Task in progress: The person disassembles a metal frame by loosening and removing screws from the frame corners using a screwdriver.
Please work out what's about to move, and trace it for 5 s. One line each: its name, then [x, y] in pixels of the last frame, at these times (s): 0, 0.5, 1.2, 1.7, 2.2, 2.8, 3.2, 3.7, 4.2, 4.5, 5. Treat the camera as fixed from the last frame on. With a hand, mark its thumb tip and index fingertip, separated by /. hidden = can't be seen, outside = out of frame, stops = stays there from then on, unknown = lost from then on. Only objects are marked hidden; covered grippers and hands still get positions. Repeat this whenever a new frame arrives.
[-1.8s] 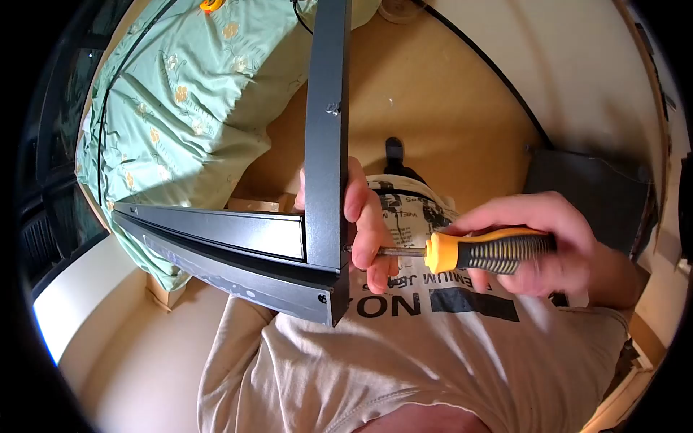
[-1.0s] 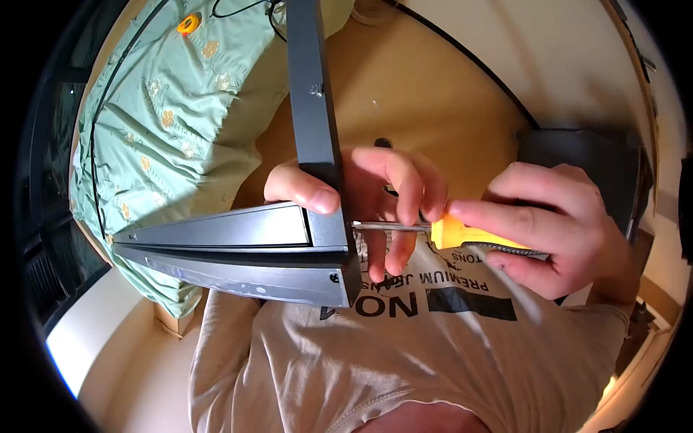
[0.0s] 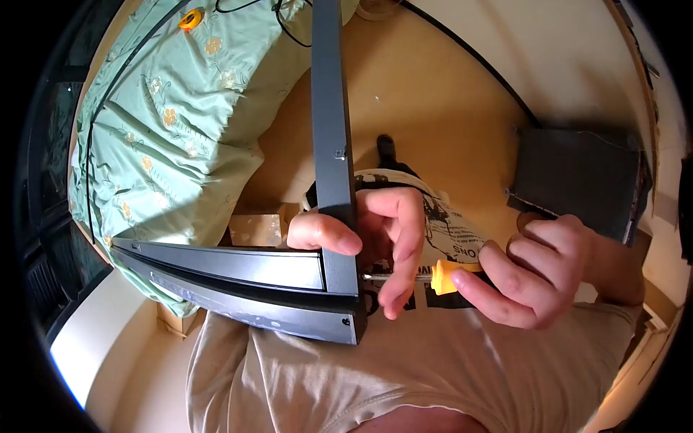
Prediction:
yellow and black screwdriver: [446, 277] [449, 296] [469, 294] [463, 289] [472, 283] [464, 289] [463, 291] [465, 292] [521, 243] [421, 291] [388, 308]
narrow dark gray metal frame bar: [330, 132] [325, 146] [322, 152] [326, 146] [322, 109] [328, 137] stops
wide dark gray metal frame housing: [233, 286] [238, 299] [236, 303] [235, 298] [202, 297] [229, 302] [232, 299] [232, 294] [229, 295] [231, 300] [222, 297]
small silver screw: [367, 277] [366, 290] [365, 294] [366, 289] [366, 287] [367, 287] [367, 289] [367, 283] hidden hidden hidden
left hand: [347, 246]/[402, 251] [355, 275]/[392, 281] [351, 278]/[396, 274] [342, 248]/[398, 257] [355, 257]/[383, 304] [361, 261]/[387, 306] [366, 261]/[397, 299] [362, 252]/[400, 292] [365, 255]/[407, 290] [357, 240]/[390, 236] [368, 239]/[385, 238]
right hand: [486, 271]/[464, 267] [482, 294]/[477, 282] [512, 342]/[494, 267] [513, 332]/[507, 266] [513, 305]/[517, 285] [505, 309]/[515, 262] [502, 322]/[500, 277] [509, 327]/[507, 268] [510, 259]/[515, 223] [389, 290]/[401, 273] [380, 290]/[386, 278]

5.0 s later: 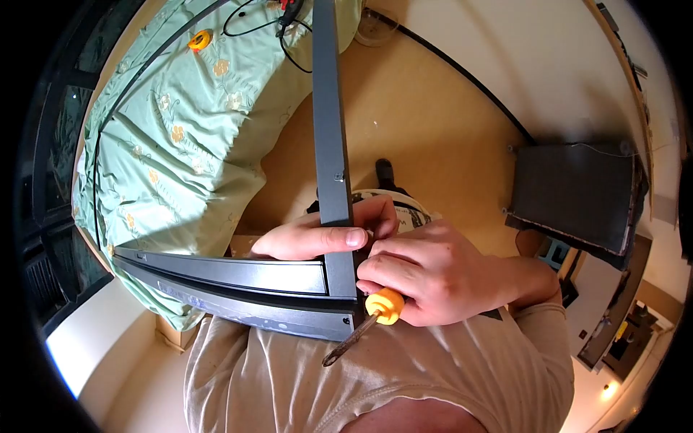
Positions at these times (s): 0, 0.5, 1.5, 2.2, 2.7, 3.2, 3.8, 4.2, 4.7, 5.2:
yellow and black screwdriver: [384, 306] [401, 299] [433, 276] [445, 278] [447, 272] [445, 274] [441, 277] [440, 275] stops
wide dark gray metal frame housing: [233, 291] [238, 291] [245, 283] [247, 281] [243, 280] [244, 281] [244, 282] [243, 281] [240, 279] [238, 276]
left hand: [365, 239]/[381, 243] [366, 232]/[380, 247] [368, 245]/[367, 271] [362, 242]/[378, 288] [366, 247]/[374, 291] [364, 246]/[379, 294] [363, 250]/[377, 295] [358, 251]/[373, 297] [346, 254]/[367, 298] [341, 254]/[361, 299]
right hand: [377, 291]/[382, 278] [394, 286]/[391, 270] [455, 286]/[433, 249] [470, 297]/[455, 260] [468, 284]/[471, 246] [466, 283]/[463, 251] [461, 293]/[464, 262] [497, 274]/[461, 253] [475, 312]/[462, 265] [496, 282]/[469, 243]

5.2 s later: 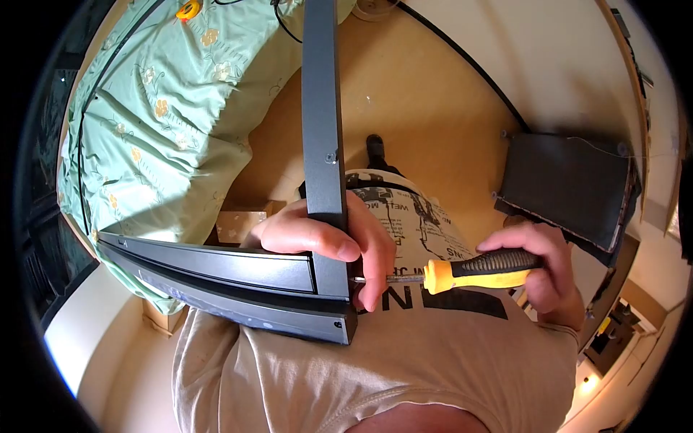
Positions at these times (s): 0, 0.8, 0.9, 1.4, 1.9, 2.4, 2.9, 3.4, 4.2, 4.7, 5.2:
yellow and black screwdriver: [450, 275] [452, 272] [451, 270] [436, 254] [438, 248] [459, 224] [461, 225] [471, 220] [472, 218] [372, 252] [375, 267]
narrow dark gray metal frame bar: [323, 135] [323, 137] [324, 136] [323, 139] [325, 138] [326, 131] [327, 130] [331, 132] [324, 133] [320, 136] [310, 148]
small silver screw: [357, 279] [357, 280] [358, 280] [363, 278] [374, 269] [386, 226] [384, 225] [393, 214] [408, 221] [340, 224] [363, 249]
left hand: [349, 259]/[369, 306] [345, 259]/[369, 306] [348, 259]/[371, 306] [350, 261]/[376, 303] [345, 258]/[405, 283] [357, 250]/[434, 228] [355, 244]/[402, 223] [354, 237]/[411, 211] [351, 223]/[389, 223] [360, 218]/[351, 225] [361, 232]/[343, 235]
right hand: [515, 290]/[488, 243] [490, 293]/[482, 259] [496, 292]/[486, 253] [464, 253]/[459, 228] [460, 252]/[453, 225] [488, 230]/[485, 205] [490, 231]/[488, 202] [502, 229]/[498, 201] [491, 227]/[494, 194] [345, 307]/[356, 284] [344, 303]/[364, 298]

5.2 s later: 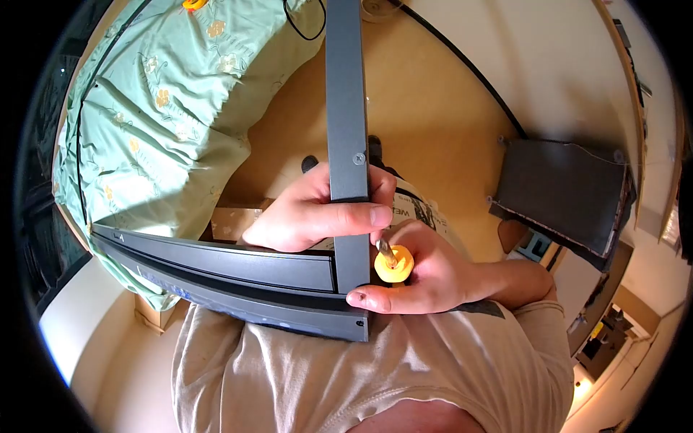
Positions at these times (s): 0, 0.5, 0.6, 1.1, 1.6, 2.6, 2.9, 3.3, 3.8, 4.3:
yellow and black screwdriver: [393, 263] [399, 263] [401, 264] [408, 215] [424, 103] [404, 35] [401, 44] [402, 47] [491, 80] [485, 119]
narrow dark gray metal frame bar: [346, 134] [343, 141] [340, 141] [337, 99] outside outside outside outside outside outside
wide dark gray metal frame housing: [225, 284] [219, 284] [215, 284] [207, 277] [159, 297] [152, 280] [145, 264] [150, 254] [177, 271] [204, 293]
small silver screw: [381, 245] [414, 259] [421, 261] [456, 170] [425, 41] hidden hidden hidden [419, 16] [364, 168]
left hand: [387, 226]/[365, 229] [383, 274]/[369, 220] [379, 273]/[366, 223] [364, 199]/[377, 171] [349, 175]/[348, 127] [336, 169]/[360, 161] [327, 174]/[360, 145] [303, 172]/[367, 123] [252, 105]/[360, 55] [267, 122]/[396, 96]
right hand: [362, 301]/[381, 295] [351, 278]/[371, 279] [356, 278]/[358, 276] [351, 234]/[350, 230] [384, 112]/[385, 126] [391, 24]/[386, 34] [390, 33]/[390, 42] [393, 36]/[393, 43] [516, 125]/[516, 82] [521, 113]/[531, 51]

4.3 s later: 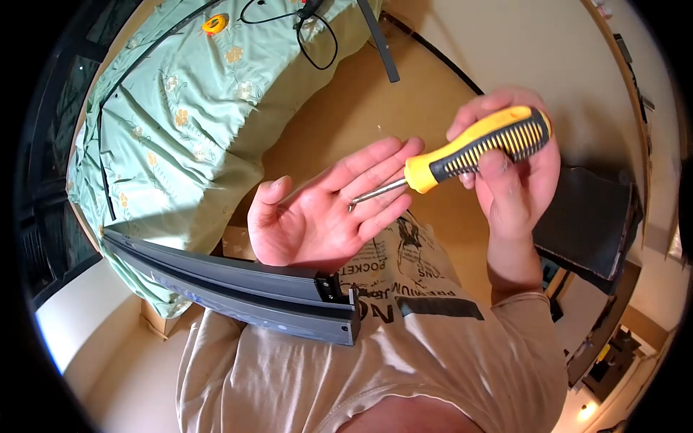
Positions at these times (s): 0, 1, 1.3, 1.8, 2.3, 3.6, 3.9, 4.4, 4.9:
yellow and black screwdriver: [453, 161] [434, 161] [452, 156] [464, 179] [461, 220] [420, 217] [442, 249] [435, 294] [441, 276]
wide dark gray metal frame housing: [225, 290] [235, 297] [234, 293] [228, 286] [228, 286] [236, 304] [241, 300] [267, 289] [261, 290]
small silver screw: [353, 202] [353, 220] [354, 209] [342, 196] [343, 199] [317, 204] [363, 256] [366, 299] [372, 264]
left hand: [280, 167]/[386, 140] [289, 198]/[379, 139] [296, 195]/[382, 158] [321, 191]/[341, 186] [322, 197]/[336, 195] [308, 218]/[325, 193] [312, 206]/[364, 219] [361, 232]/[363, 283] [363, 247]/[377, 268]
right hand: [483, 156]/[498, 96] [473, 133]/[456, 91] [503, 133]/[497, 87] [536, 208]/[537, 98] [485, 301]/[562, 197] [438, 239]/[444, 202] [458, 264]/[458, 232] [450, 302]/[456, 275] [451, 291]/[463, 262]

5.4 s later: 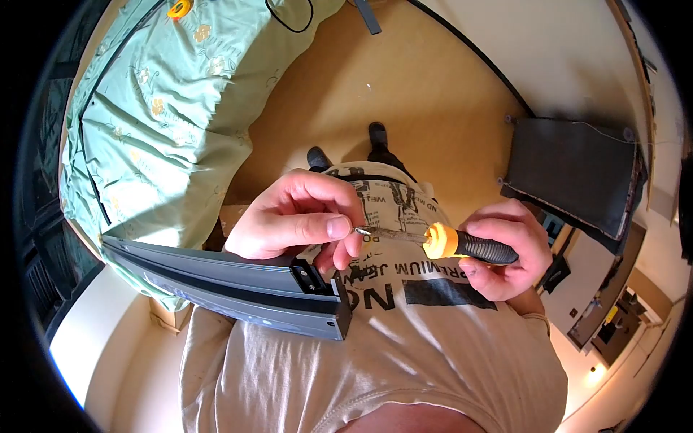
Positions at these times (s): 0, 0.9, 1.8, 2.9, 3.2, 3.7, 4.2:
yellow and black screwdriver: [446, 242] [448, 235] [441, 202] [440, 259] [436, 257] [438, 258] [446, 261]
wide dark gray metal frame housing: [223, 285] [224, 284] [225, 282] [230, 272] [228, 271] [226, 270] hidden
small silver screw: [361, 231] [353, 188] [346, 186] [356, 269] [350, 266] stops
left hand: [348, 219]/[348, 245] [333, 185]/[350, 201] [344, 193]/[342, 189] [357, 226]/[347, 250] stops
right hand: [459, 258]/[474, 224] [466, 251]/[466, 259] [457, 222]/[467, 183] [460, 268]/[462, 237] [456, 266]/[459, 234] [463, 269]/[466, 233] [481, 280]/[489, 240]

